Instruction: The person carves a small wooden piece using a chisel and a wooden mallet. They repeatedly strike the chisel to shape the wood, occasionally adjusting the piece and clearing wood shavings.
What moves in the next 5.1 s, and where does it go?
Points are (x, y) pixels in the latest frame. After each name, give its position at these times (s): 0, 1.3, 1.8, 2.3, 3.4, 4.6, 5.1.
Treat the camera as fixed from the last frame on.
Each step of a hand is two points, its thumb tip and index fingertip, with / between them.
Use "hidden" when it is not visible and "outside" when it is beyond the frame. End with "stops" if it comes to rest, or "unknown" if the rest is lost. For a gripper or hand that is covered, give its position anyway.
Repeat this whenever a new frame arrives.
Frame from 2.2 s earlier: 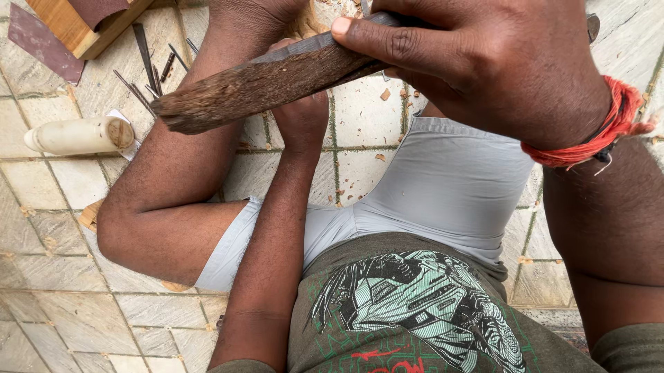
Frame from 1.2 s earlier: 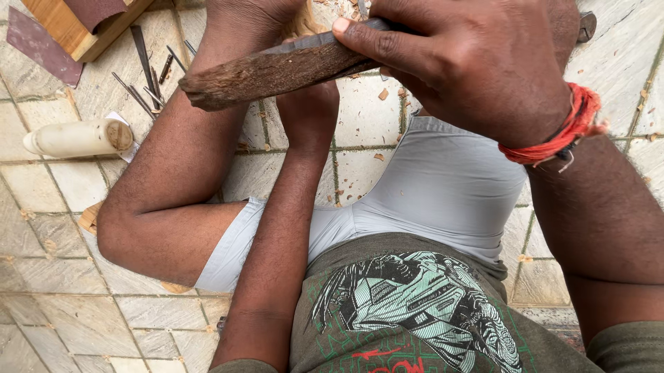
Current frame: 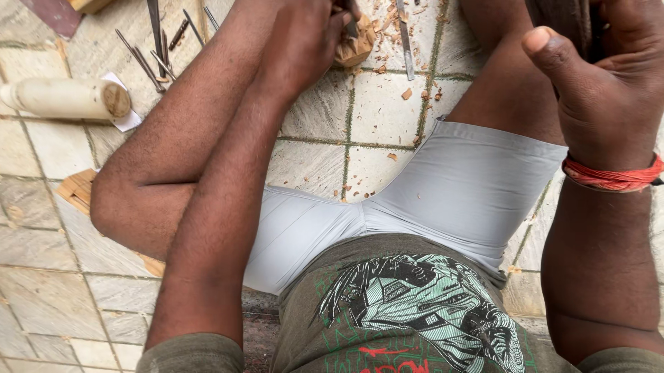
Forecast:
dark wooden mallet: (565, 21) (528, 8) (504, 7) (471, 17) (392, 28) (523, 24) (501, 26)
dark flat metal chisel: (349, 21) (356, 25) (355, 20) (355, 22) hidden (354, 11) (362, 13)
left hand: (345, 20)/(341, 2) (350, 25)/(352, 11) (341, 26)/(347, 1) (342, 35)/(347, 2) (342, 43)/(352, 23) (346, 27)/(349, 12) (351, 24)/(355, 15)
right hand: (530, 44)/(556, 0) (503, 40)/(512, 31) (491, 60)/(500, 31) (473, 70)/(483, 23) (444, 90)/(462, 38) (507, 95)/(564, 37) (485, 93)/(541, 26)

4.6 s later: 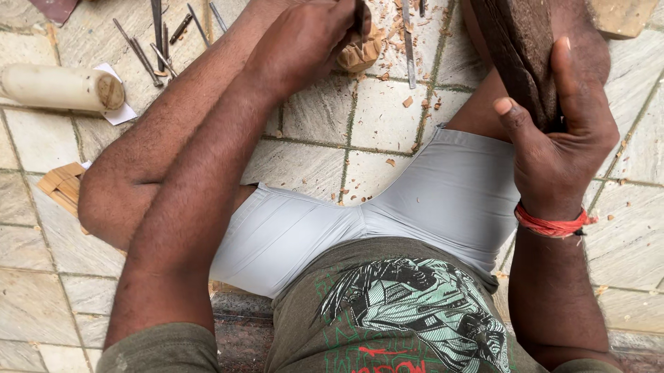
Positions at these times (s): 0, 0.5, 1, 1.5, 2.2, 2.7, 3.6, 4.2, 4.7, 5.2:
dark wooden mallet: (519, 41) (504, 40) (437, 28) (443, 35) (399, 35) (619, 43) (564, 23) (460, 13) outside (455, 12)
dark flat metal chisel: (358, 19) (366, 21) (367, 20) (367, 20) (357, 79) (350, 117) (346, 16) (352, 23) stops
left hand: (349, 33)/(354, 18) (355, 30)/(360, 22) (351, 32)/(359, 22) (346, 27)/(357, 13) (357, 46)/(368, 46) (350, 117)/(348, 116) (337, 22)/outside (340, 26)/(346, 14) (341, 26)/(343, 22) (340, 25)/(345, 15)
right hand: (501, 106)/(556, 56) (485, 102)/(542, 42) (468, 99)/(492, 50) (476, 104)/(501, 56) (459, 114)/(493, 69) (575, 99)/(632, 57) (535, 81)/(591, 23) (468, 56)/outside (516, 46)/(525, 7) (475, 55)/outside

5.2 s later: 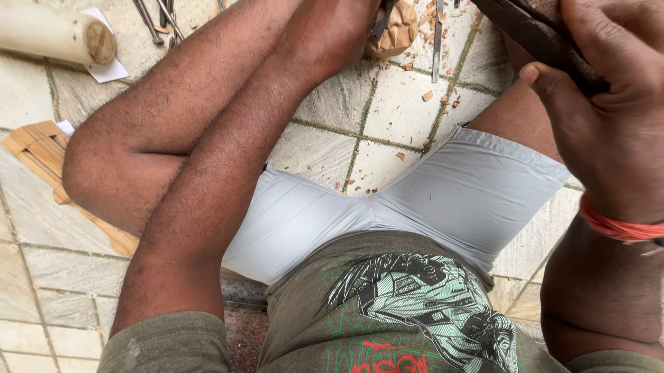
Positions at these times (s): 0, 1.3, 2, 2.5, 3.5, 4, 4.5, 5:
dark wooden mallet: (529, 23) (569, 41) (474, 31) (540, 38) (435, 30) (538, 37) (461, 31) (442, 27)
left hand: (371, 9)/outside (367, 20)/outside (365, 18)/(385, 1) (366, 19)/outside (375, 25)/(388, 17) (370, 17)/(380, 2) (368, 13)/(380, 4) (366, 12)/(377, 8)
right hand: (535, 72)/(572, 12) (543, 93)/(618, 22) (508, 107)/(542, 47) (530, 116)/(603, 54) (484, 109)/(518, 61) (522, 115)/(590, 53) (486, 108)/(525, 56) (482, 103)/(515, 52)

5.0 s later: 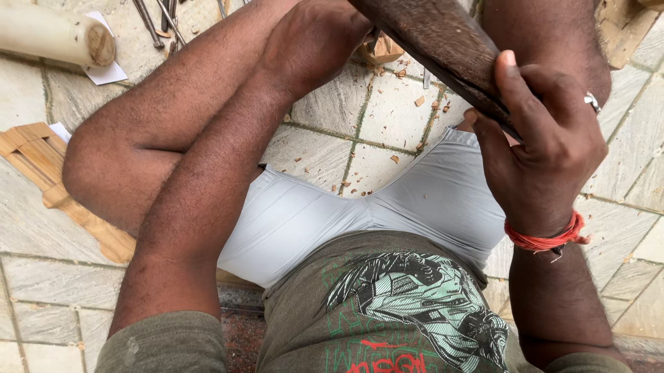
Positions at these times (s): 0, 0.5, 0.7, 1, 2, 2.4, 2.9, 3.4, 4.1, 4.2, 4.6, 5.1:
dark wooden mallet: (436, 39) (523, 49) (534, 51) (563, 37) (581, 28) (565, 29) (547, 30) (568, 30) (456, 25) (498, 34) (517, 41) (472, 25)
dark flat metal chisel: (372, 22) (368, 22) (372, 20) (373, 28) (376, 39) (378, 40) (377, 35) (379, 36) (382, 25) (375, 22) (371, 24) (370, 25)
left hand: (358, 23)/(369, 20) (373, 20)/(355, 6) (375, 19)/(356, 15) (370, 18)/(357, 15) (371, 29)/(364, 27) (370, 31)/(363, 30) (374, 30)/(365, 25) (376, 29)/(368, 22) (379, 37)/(368, 2) (375, 39)/(361, 5) (372, 24)/(358, 15) (373, 30)/(358, 8)
right hand: (471, 112)/(504, 65) (505, 114)/(553, 59) (514, 109)/(569, 46) (517, 67)/(538, 32) (530, 37)/(524, 47) (534, 32)/(529, 46) (535, 40)/(530, 55) (531, 54)/(539, 37) (512, 87)/(525, 14) (511, 93)/(536, 9) (517, 92)/(554, 17) (493, 63)/(503, 12)

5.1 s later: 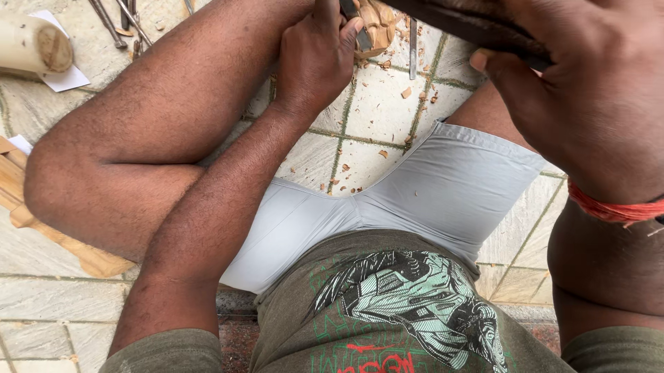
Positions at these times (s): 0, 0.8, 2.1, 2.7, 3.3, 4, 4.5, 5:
dark wooden mallet: (462, 19) (467, 25) (559, 27) (521, 33) (522, 64) (513, 66) (500, 53) (397, 26)
dark flat metal chisel: (354, 17) (360, 16) (355, 32) (335, 28) (315, 24) (297, 27) (299, 27) hidden
left hand: (358, 22)/outside (361, 31)/(345, 6) (347, 22)/(344, 19) (336, 24)/(322, 20) (329, 10)/(334, 12) (324, 22)/(327, 22) (329, 24)/(326, 38) (325, 34)/(309, 55)
right hand: (487, 59)/(495, 4) (504, 77)/(512, 8) (538, 68)/(547, 43) (509, 74)/(531, 14) (501, 99)/(546, 45) (497, 99)/(538, 41) (492, 100)/(530, 47) (455, 75)/(470, 34)

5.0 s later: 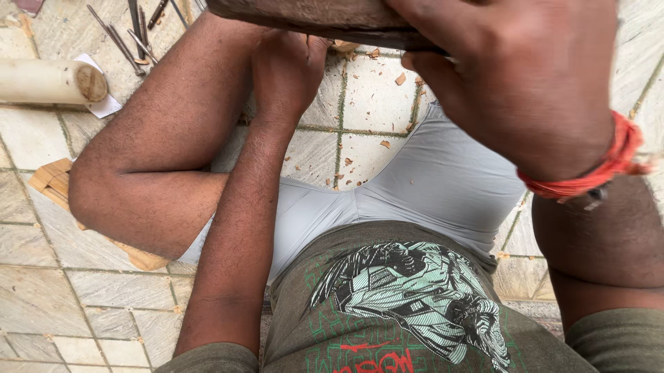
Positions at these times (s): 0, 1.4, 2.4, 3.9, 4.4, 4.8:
dark wooden mallet: (342, 19) (313, 10) (471, 15) (330, 5) (338, 5) (432, 4)
dark flat metal chisel: hidden hidden (275, 10) hidden hidden (293, 14)
left hand: (320, 25)/(309, 48) (320, 33)/(314, 62) (306, 2)/(320, 1) (312, 25)/(309, 50) (325, 21)/(314, 33) (315, 6)/(320, 10)
right hand: (421, 58)/(418, 15) (419, 76)/(404, 15) (466, 66)/outside (410, 73)/(410, 8) (418, 74)/(418, 7) (457, 68)/(481, 3)

